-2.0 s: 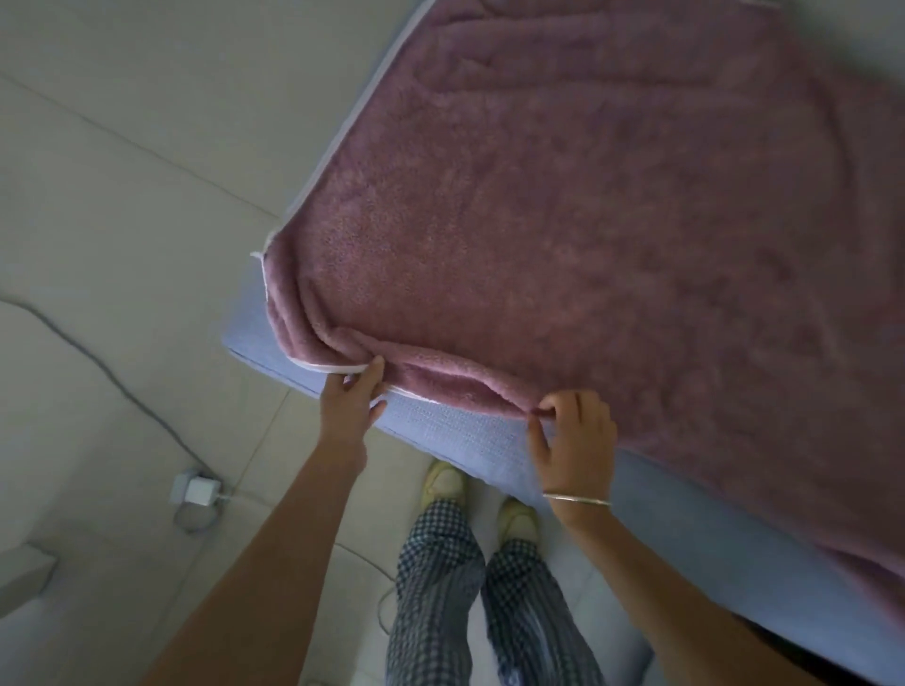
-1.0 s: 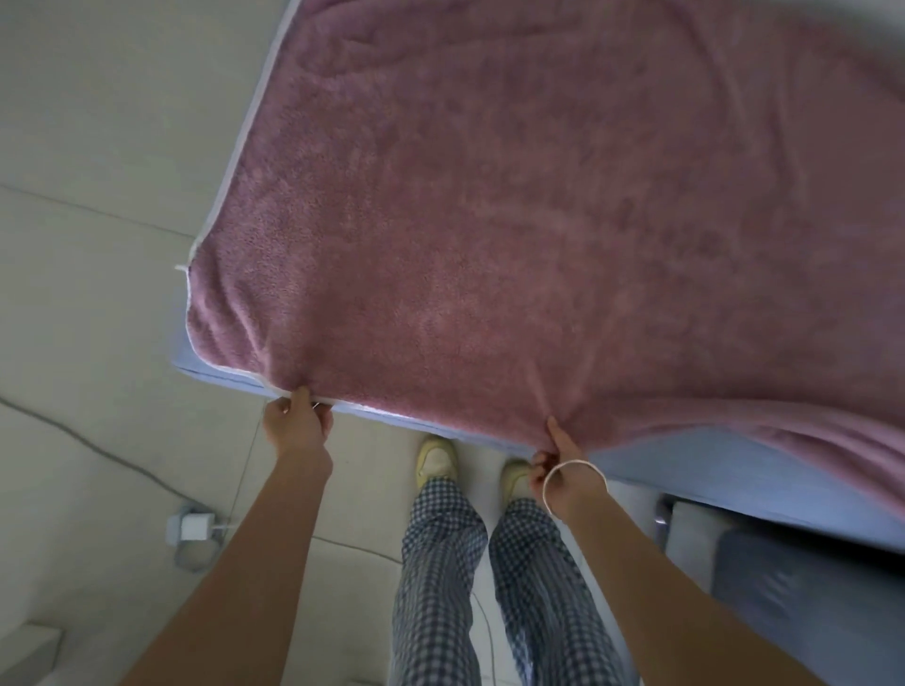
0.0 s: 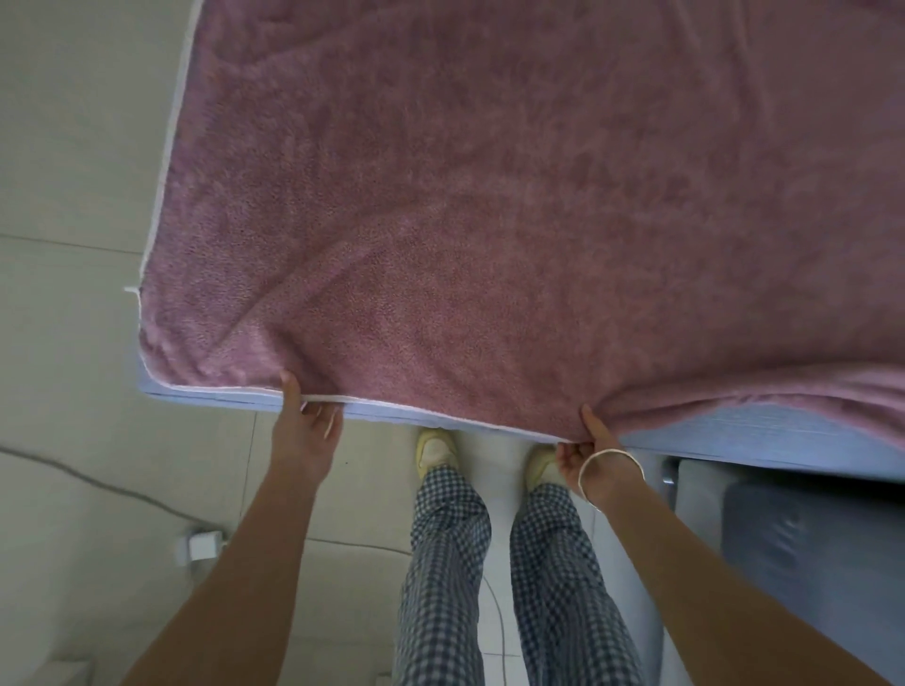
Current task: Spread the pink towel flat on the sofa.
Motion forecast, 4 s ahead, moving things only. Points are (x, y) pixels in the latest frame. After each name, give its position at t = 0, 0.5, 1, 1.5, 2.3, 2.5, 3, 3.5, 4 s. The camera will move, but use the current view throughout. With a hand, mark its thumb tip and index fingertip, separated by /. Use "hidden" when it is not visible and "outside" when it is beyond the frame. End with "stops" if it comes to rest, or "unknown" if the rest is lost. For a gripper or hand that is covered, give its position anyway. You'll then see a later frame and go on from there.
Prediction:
pink towel: (665, 163) (694, 181) (746, 211) (765, 237) (800, 251) (744, 244) (788, 235) (903, 253) outside
left hand: (300, 368)/(320, 376) (542, 403)/(542, 406) (549, 416)/(563, 424) (679, 431)/(680, 445) (681, 442)/(700, 462) (752, 481)/(774, 500) (888, 497)/(884, 447) (900, 476)/(880, 459) (900, 472)/(860, 459)
right hand: (574, 403)/(572, 415) (626, 399)/(622, 409) (774, 420)/(782, 422) (797, 455)/(821, 465) outside outside outside outside outside

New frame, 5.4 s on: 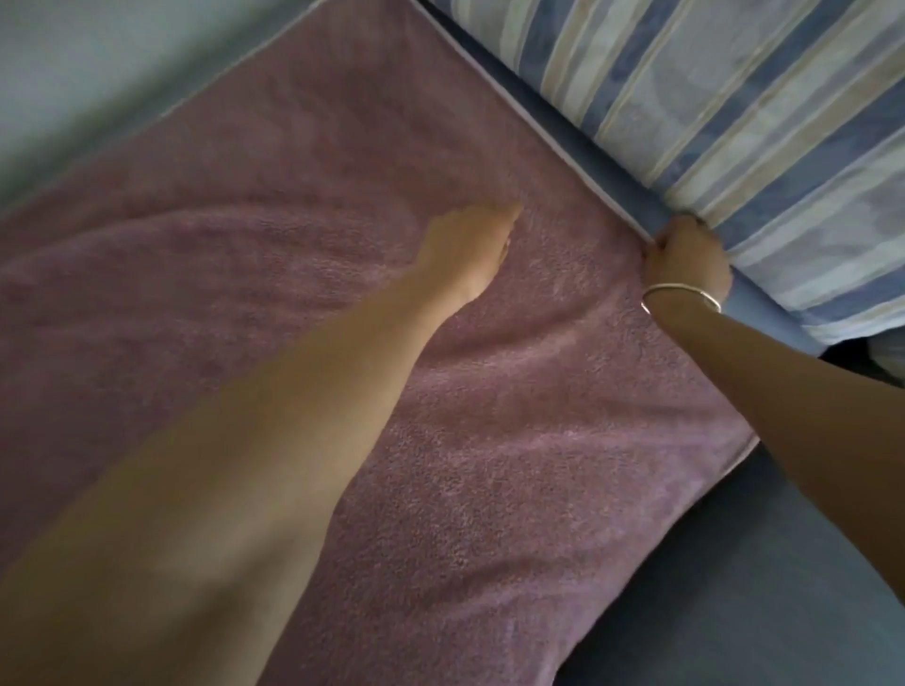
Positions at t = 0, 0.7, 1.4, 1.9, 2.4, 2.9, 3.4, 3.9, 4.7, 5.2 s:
pink towel: (368, 523) (448, 442) (353, 405) (327, 349) (349, 380) (328, 335) (302, 325) (166, 447) (135, 457) (102, 476)
left hand: (497, 223)/(508, 195) (565, 120)/(559, 114) (297, 86)/(269, 66) (311, 35)/(296, 21) (282, 29)/(275, 40) (285, 5)/outside (301, 19)/(304, 0) (150, 172)/(121, 135) outside outside
right hand: (658, 236)/(671, 231) (655, 212)/(658, 215) (509, 166)/(517, 155) (490, 158)/(501, 168) (482, 50)/(484, 46) (425, 29)/(429, 2) (414, 46)/(426, 15) (321, 64)/(362, 43) (114, 118)/(120, 103) (165, 101)/(228, 58)

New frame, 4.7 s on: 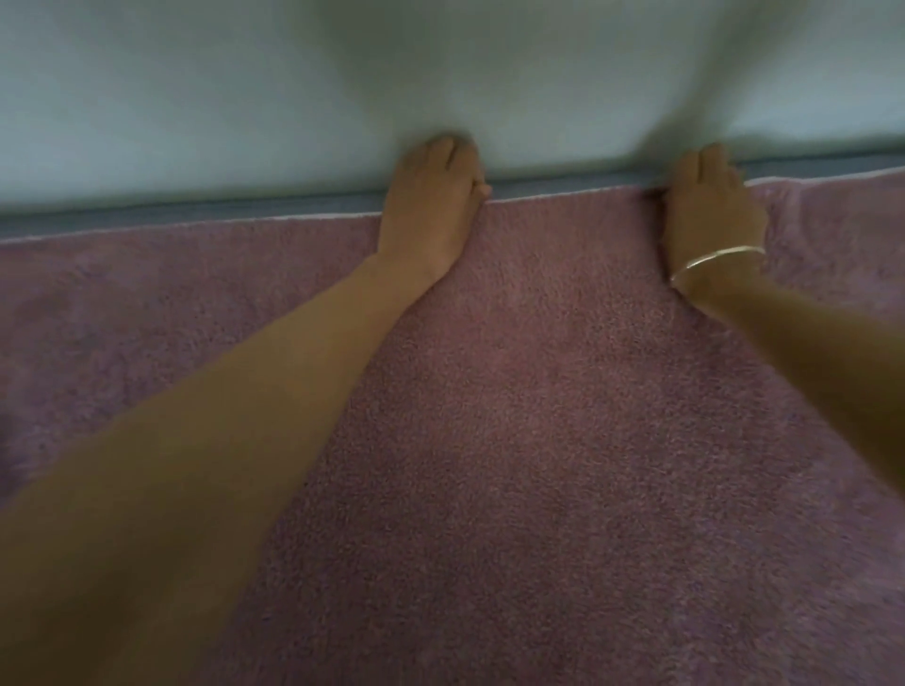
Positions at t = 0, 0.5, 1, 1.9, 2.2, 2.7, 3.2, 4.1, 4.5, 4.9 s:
pink towel: (438, 495) (406, 498) (418, 515) (497, 495) (508, 486) (552, 454) (573, 433) (614, 407) (644, 444) (624, 458)
left hand: (478, 183)/(462, 180) (425, 224)/(423, 192) (431, 225)/(424, 179) (637, 223)/(632, 171) (643, 213)/(630, 166) (706, 161)/(673, 166) (711, 170)/(689, 176) (794, 186)/(796, 170) (884, 227)/(877, 175) (812, 253)/(787, 199)
right hand: (696, 184)/(693, 164) (784, 210)/(848, 192) (688, 199)/(709, 161) (738, 192)/(727, 158) (799, 194)/(778, 177) (823, 155)/(799, 146) (864, 175)/(854, 175) outside outside outside/(897, 198)

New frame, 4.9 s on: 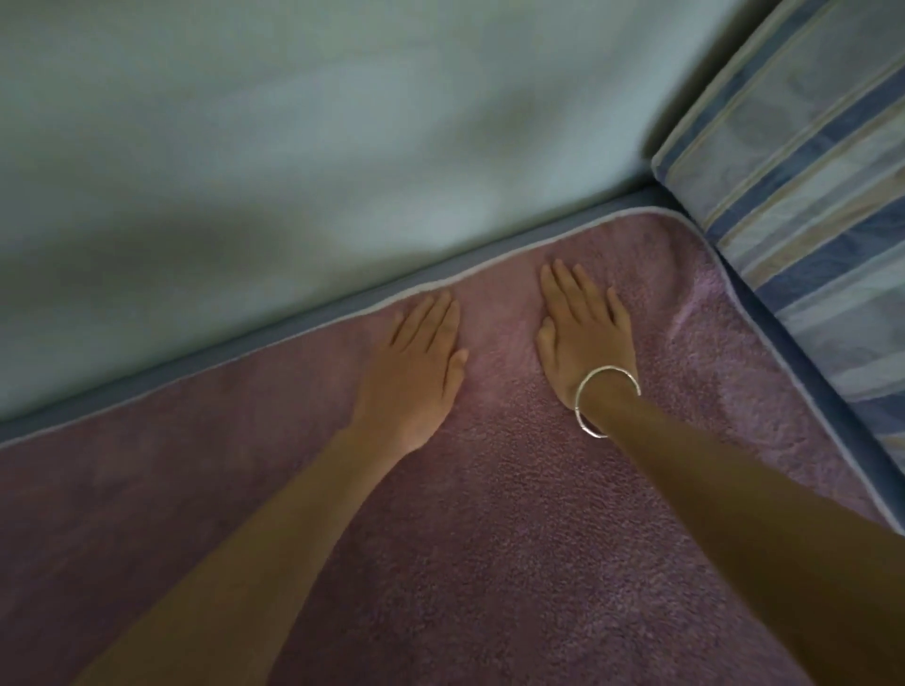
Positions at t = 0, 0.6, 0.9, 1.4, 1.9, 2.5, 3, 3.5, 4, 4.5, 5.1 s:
pink towel: (353, 580) outside outside outside outside outside outside outside outside outside outside
left hand: (465, 340)/(452, 292) (43, 483)/(50, 423) outside outside outside outside outside outside outside outside outside
right hand: (551, 322)/(546, 263) (121, 457)/(132, 387) (11, 505)/(20, 431) outside outside outside outside outside outside outside outside

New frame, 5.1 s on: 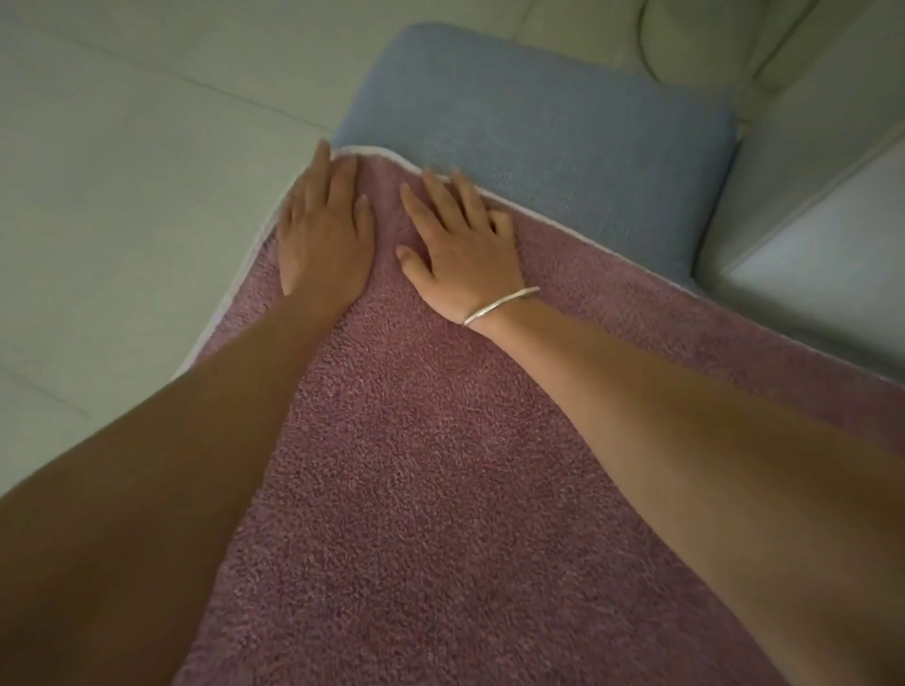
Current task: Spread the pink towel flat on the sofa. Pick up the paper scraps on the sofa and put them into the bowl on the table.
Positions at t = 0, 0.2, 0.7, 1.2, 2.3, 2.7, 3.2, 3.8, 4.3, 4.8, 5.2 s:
pink towel: (580, 537) (589, 534) (585, 599) outside stops
left hand: (355, 190)/(340, 146) (362, 199)/(338, 154) (355, 312)/(335, 256) (316, 370)/(295, 311) unknown
right hand: (401, 242)/(407, 173) (398, 243)/(403, 178) (412, 273)/(421, 207) (474, 406)/(474, 332) unknown

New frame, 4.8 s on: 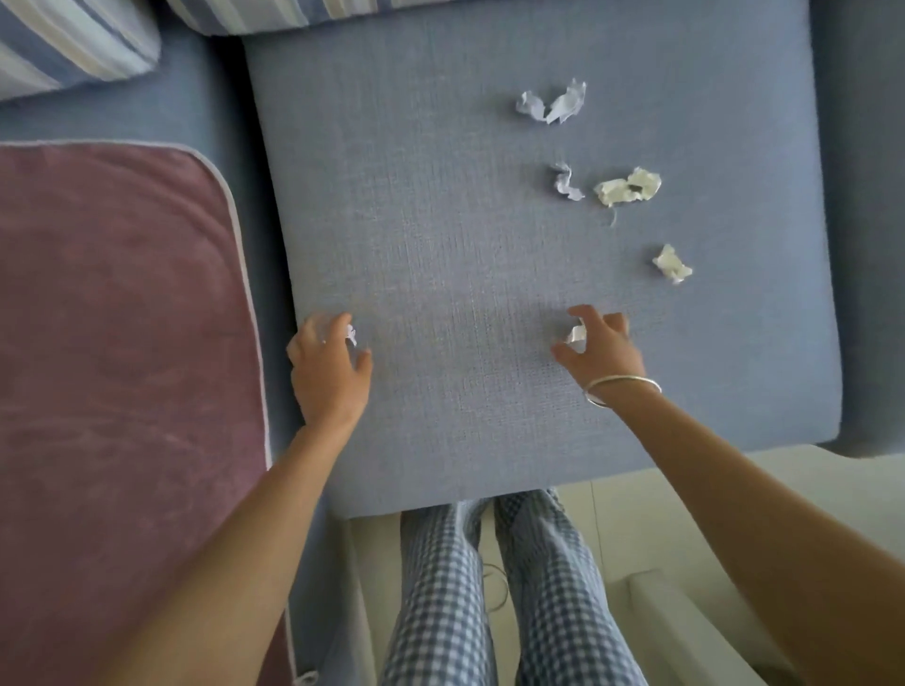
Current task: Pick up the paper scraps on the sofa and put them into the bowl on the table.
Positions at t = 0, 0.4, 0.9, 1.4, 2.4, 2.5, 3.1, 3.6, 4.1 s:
crumpled white paper scrap: (349, 335) (383, 329) hidden hidden hidden hidden hidden hidden hidden
small pale paper scrap: (577, 335) (592, 308) hidden hidden hidden hidden hidden hidden hidden
small curled white paper scrap: (567, 182) (567, 182) (567, 182) (536, 108) hidden hidden hidden hidden hidden
long cream paper scrap: (615, 191) (615, 191) (615, 191) (623, 189) (686, 184) (696, 187) (701, 156) (876, 165) hidden
crumpled cream paper scrap: (645, 182) (645, 182) (645, 182) (645, 182) (645, 182) (645, 182) (665, 191) outside hidden
V-shaped white paper scrap: (552, 105) (552, 105) (552, 105) (559, 96) (571, 203) (571, 231) (534, 260) (694, 140) hidden
left hand: (359, 347)/(349, 322) (364, 291)/(371, 284) (581, 208)/(578, 174) (554, 85)/(539, 84) (589, 182)/(593, 195) (590, 212)/(595, 226) (555, 241)/(557, 260) (750, 118)/(750, 142) unknown
right hand: (553, 345)/(567, 313) (598, 303)/(588, 299) (661, 255)/(667, 252) (596, 177)/(625, 150) (687, 179)/(683, 183) (696, 179)/(690, 185) (704, 157)/(695, 157) (842, 155)/(844, 166) unknown

